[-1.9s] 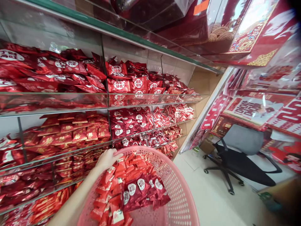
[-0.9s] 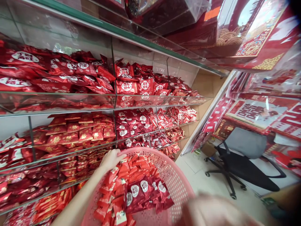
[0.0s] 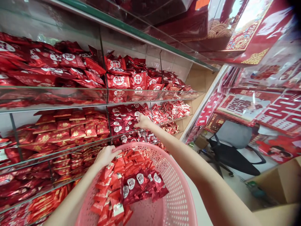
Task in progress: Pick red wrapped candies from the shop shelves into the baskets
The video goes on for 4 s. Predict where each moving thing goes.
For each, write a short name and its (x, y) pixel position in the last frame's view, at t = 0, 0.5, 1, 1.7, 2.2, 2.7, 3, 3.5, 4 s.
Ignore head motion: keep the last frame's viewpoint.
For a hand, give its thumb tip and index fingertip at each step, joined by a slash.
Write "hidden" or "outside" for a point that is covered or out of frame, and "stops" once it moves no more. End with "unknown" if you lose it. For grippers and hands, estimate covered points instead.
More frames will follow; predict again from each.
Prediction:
dark red wrapped candy: (138, 116) (158, 160) (155, 176) hidden hidden hidden hidden hidden hidden
dark red wrapped candy: hidden hidden hidden (119, 124) (123, 124) (163, 174) (159, 173) stops
right hand: (135, 127)/(138, 120) (160, 163)/(160, 159) (157, 178)/(157, 168) (123, 126)/(128, 128) (128, 119)/(132, 122) (159, 166)/(159, 166) (157, 164)/(155, 166) (161, 170)/(157, 166) (120, 131)/(128, 126)

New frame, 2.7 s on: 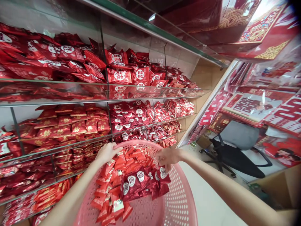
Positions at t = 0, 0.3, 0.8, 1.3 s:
pink plastic basket: (138, 188) (137, 187) (138, 184) (139, 181)
right hand: (159, 165)/(159, 164) (158, 162)/(156, 164) (161, 169)/(158, 164) (121, 128)/(129, 123)

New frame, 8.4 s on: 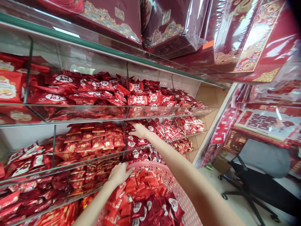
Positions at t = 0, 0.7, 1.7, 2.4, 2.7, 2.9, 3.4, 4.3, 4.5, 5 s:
pink plastic basket: (147, 200) (151, 210) (149, 218) (150, 218) (151, 212) (150, 212) (149, 216) (149, 200) (150, 195) (148, 192)
dark red wrapped candy: hidden (137, 130) (172, 200) (174, 190) (171, 197) (170, 196) (167, 205) hidden hidden hidden

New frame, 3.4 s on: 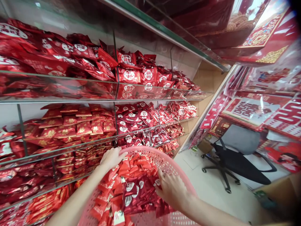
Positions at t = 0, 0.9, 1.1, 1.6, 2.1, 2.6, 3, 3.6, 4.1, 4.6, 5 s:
pink plastic basket: (141, 193) (142, 179) (142, 176) (141, 173) (143, 193) (142, 194) (141, 194) (141, 191) (144, 186) (144, 182) (144, 185)
dark red wrapped candy: hidden hidden hidden (126, 113) (139, 121) (161, 173) (161, 177) hidden hidden hidden hidden
right hand: (160, 183)/(160, 175) (125, 124)/(131, 110) (125, 125)/(131, 111) (125, 119)/(124, 111) (140, 127)/(135, 116) (171, 176)/(160, 162) (166, 179)/(160, 171) (155, 184)/(151, 178) (155, 162)/(158, 153) (142, 126)/(145, 120) (143, 123)/(144, 114)

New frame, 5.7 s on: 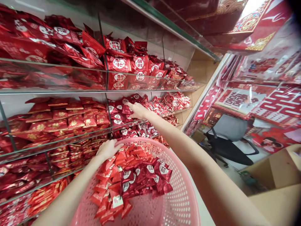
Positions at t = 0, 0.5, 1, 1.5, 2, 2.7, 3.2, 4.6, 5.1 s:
pink plastic basket: (137, 188) (136, 187) (135, 188) (134, 192) (138, 177) (137, 164) (139, 169) (140, 179) (139, 180)
dark red wrapped candy: (127, 108) (144, 116) (158, 160) (146, 162) hidden hidden hidden hidden hidden
dark red wrapped candy: hidden hidden hidden hidden hidden hidden (114, 106) (141, 122) (149, 164)
right hand: (131, 117)/(125, 104) (143, 125)/(140, 108) (163, 167)/(156, 151) (149, 169)/(146, 154) (133, 167)/(137, 160) (116, 122)/(116, 111) (112, 106)/(118, 105) (141, 118)/(140, 118) (148, 162)/(150, 159)

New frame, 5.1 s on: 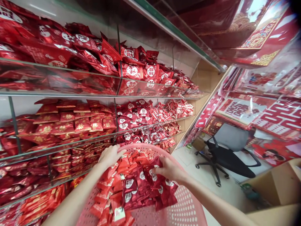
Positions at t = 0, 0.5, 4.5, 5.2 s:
pink plastic basket: (142, 190) (141, 190) (148, 170) (146, 168)
dark red wrapped candy: (154, 173) (157, 162) hidden hidden
left hand: (126, 150)/(120, 150) (126, 150)/(120, 151) (139, 147)/(131, 151) (130, 148)/(122, 152)
right hand: (153, 171)/(155, 168) (156, 164)/(155, 157) unknown

